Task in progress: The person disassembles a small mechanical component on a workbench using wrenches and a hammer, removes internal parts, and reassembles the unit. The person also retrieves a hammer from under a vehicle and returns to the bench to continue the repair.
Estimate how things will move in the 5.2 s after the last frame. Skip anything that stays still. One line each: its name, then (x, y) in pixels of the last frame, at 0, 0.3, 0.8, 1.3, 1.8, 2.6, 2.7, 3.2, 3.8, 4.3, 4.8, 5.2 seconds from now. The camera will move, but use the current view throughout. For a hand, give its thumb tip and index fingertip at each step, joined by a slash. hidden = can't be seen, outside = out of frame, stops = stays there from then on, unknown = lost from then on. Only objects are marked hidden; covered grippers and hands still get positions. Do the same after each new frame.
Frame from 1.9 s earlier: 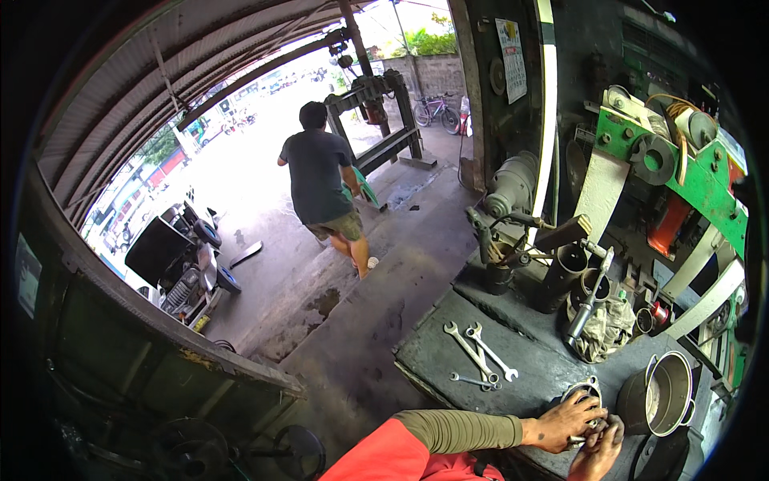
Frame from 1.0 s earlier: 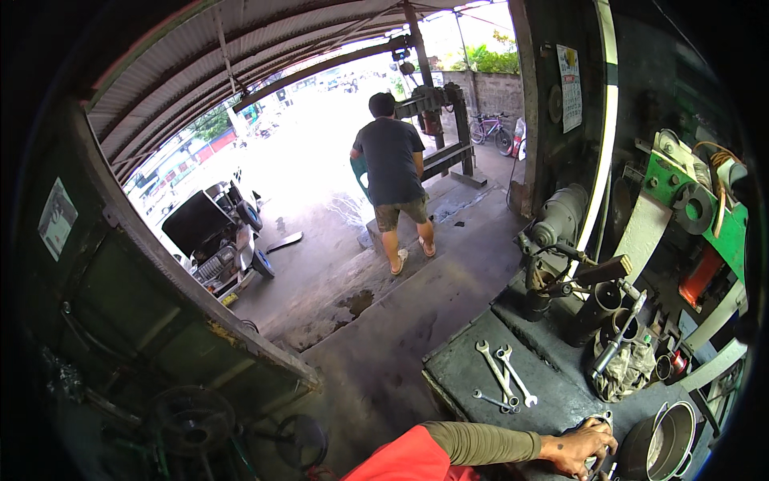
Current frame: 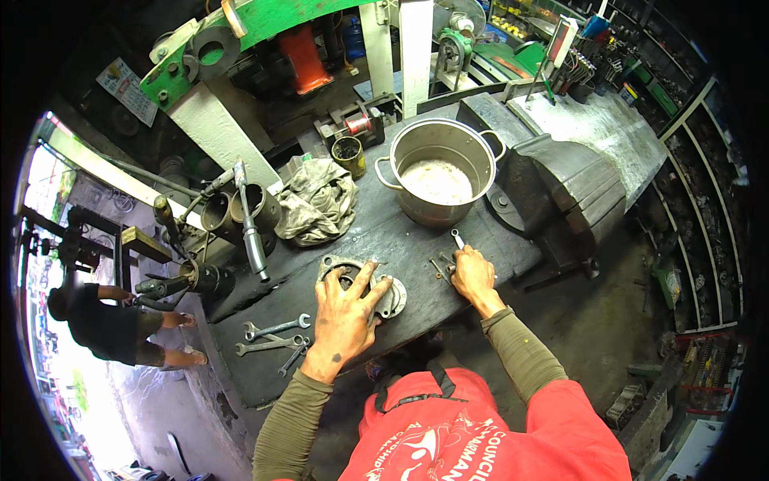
silver combination wrench: (460, 243) (467, 261) stops
Y-shaped socket wrench: hidden (483, 270) (493, 247) (495, 253) stops
left hand: (372, 320)/(389, 281) (348, 298)/(361, 266) (362, 258)/(371, 242) (345, 319)/(322, 299) (325, 305)/(312, 298) (366, 285)/(347, 248) (368, 288)/(347, 247) (383, 309)/(356, 270) (428, 256)/(414, 212) (393, 296)/(364, 258) (373, 313)/(345, 290) (381, 309)/(357, 286)
right hand: (460, 268)/(459, 262) (478, 287)/(474, 275) (492, 261)/(495, 242) (477, 344)/(475, 344) (458, 394)/(455, 392) (469, 431)/(466, 432) (469, 435)/(465, 437) (511, 371)/(510, 372) (528, 317)/(525, 318) (523, 340)/(521, 344) (517, 347)/(517, 349) (523, 334)/(524, 336)

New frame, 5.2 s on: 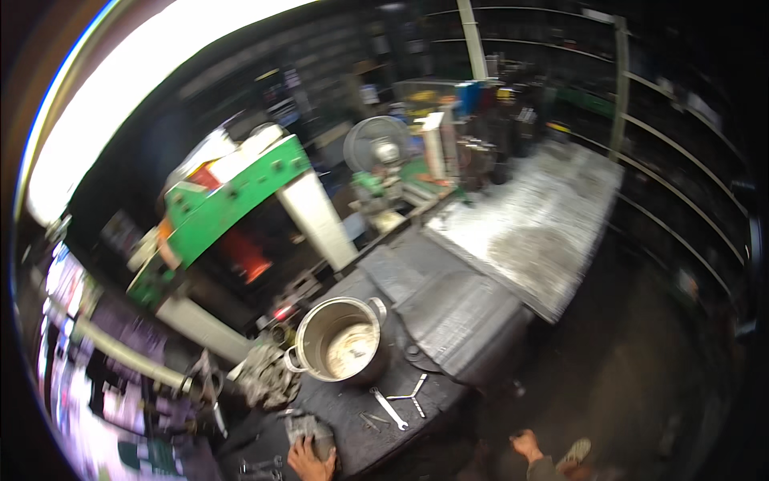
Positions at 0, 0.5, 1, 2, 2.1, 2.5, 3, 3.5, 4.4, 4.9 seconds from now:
left hand: (333, 451)/(310, 437) (379, 448)/(365, 426) (404, 453)/(397, 430) (376, 438)/(367, 415) (372, 436)/(363, 413) (333, 422)/(323, 407) (305, 415)/(313, 408) (308, 417)/(316, 411) (316, 438)/(318, 430) (302, 431)/(307, 427)
right hand: (509, 437)/(513, 438) outside outside outside outside outside outside outside outside outside

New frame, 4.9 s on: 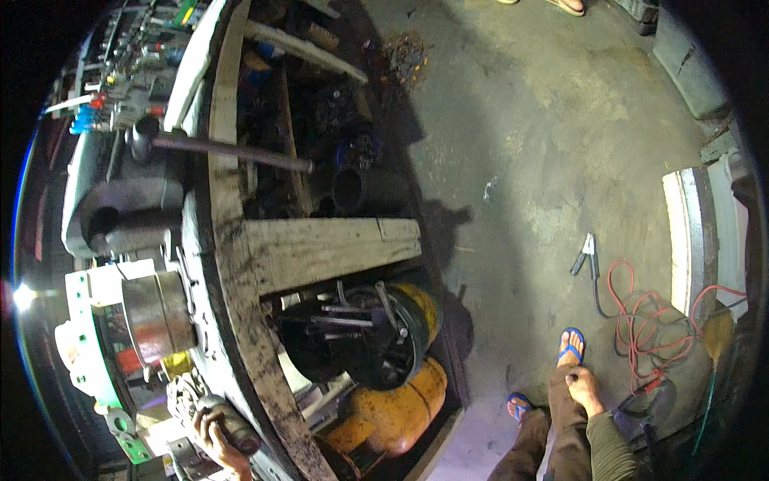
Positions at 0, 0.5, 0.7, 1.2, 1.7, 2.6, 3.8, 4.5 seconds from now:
left hand: (210, 424)/(219, 416) (212, 424)/(214, 413) (210, 425)/(212, 413) (200, 412)/(201, 399) (239, 401)/(232, 385) (219, 263)/(209, 252) (295, 429)/(290, 434) (255, 401)/(266, 433)
right hand: (566, 379)/(568, 374) (571, 372)/(570, 369) (572, 370)/(571, 368) (570, 369)/(570, 367) (592, 370)/(593, 369) (621, 291)/(629, 287) (405, 46)/(412, 50) (401, 116)/(408, 116)

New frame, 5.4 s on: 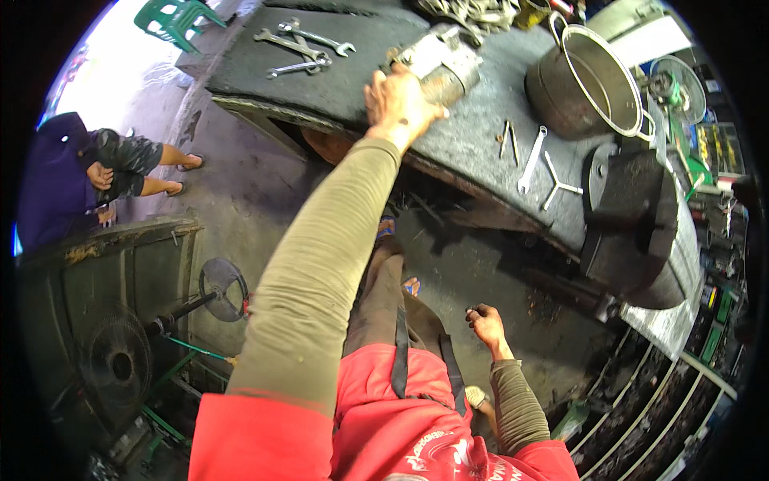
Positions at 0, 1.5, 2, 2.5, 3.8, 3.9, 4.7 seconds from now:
right hand: (469, 311)/(468, 313) (427, 202)/(433, 196) (458, 149)/(465, 133) (469, 145)/(474, 131) (432, 184)/(440, 179) (434, 179)/(441, 176) (436, 189)/(437, 190)

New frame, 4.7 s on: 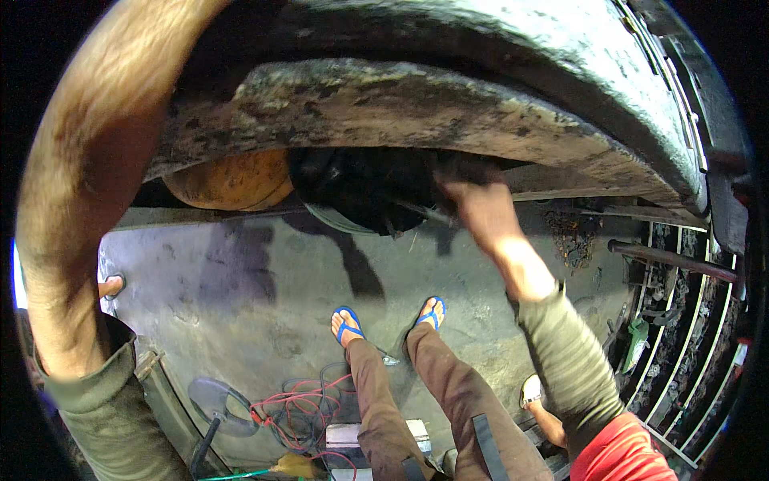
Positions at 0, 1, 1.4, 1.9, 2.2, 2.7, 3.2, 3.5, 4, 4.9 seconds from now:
left hand: (192, 52)/outside (133, 16)/outside unknown
right hand: (438, 179)/(436, 179) (286, 286)/(305, 271) (450, 235)/(460, 222) (393, 284)/(399, 241) (473, 223)/(470, 209) (427, 177)/(431, 168) (438, 175)/(445, 176) (447, 174)/(456, 181) (489, 187)/(496, 206) outside/(627, 457)

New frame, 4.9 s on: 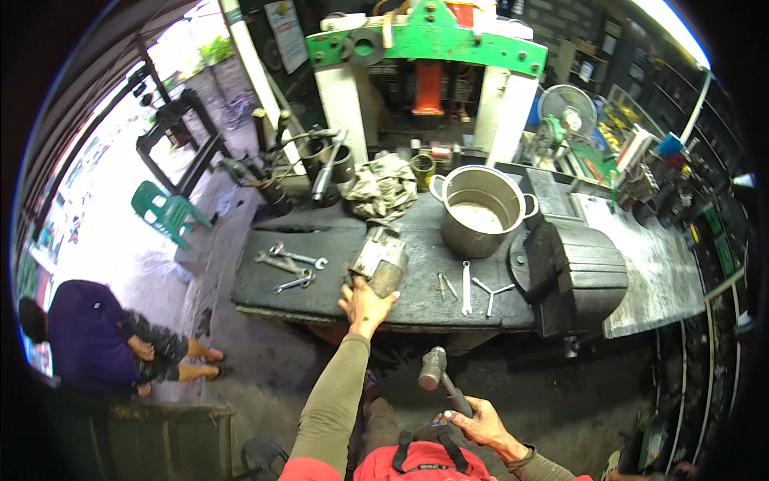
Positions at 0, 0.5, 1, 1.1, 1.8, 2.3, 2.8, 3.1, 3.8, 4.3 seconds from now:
ball-peen hammer: (442, 378) (412, 313) (380, 290) (379, 286) (387, 279) (386, 277) (398, 265) (401, 263) (393, 278) (393, 278)
left hand: (397, 297)/(357, 279) (380, 312)/(358, 287) (385, 307)/(364, 277) (383, 306)/(356, 278) (387, 304)/(361, 280) (391, 305)/(364, 279) (393, 301)/(366, 273) (396, 299)/(368, 270) (397, 304)/(372, 278) (398, 303)/(373, 277)
right hand: (448, 419)/(453, 414) (410, 347)/(422, 340) (369, 310)/(381, 301) (373, 305)/(383, 296) (390, 293)/(399, 287) (397, 293)/(405, 282) (401, 292)/(410, 283) (403, 289)/(413, 281) (408, 293)/(415, 279) (409, 293)/(415, 282)

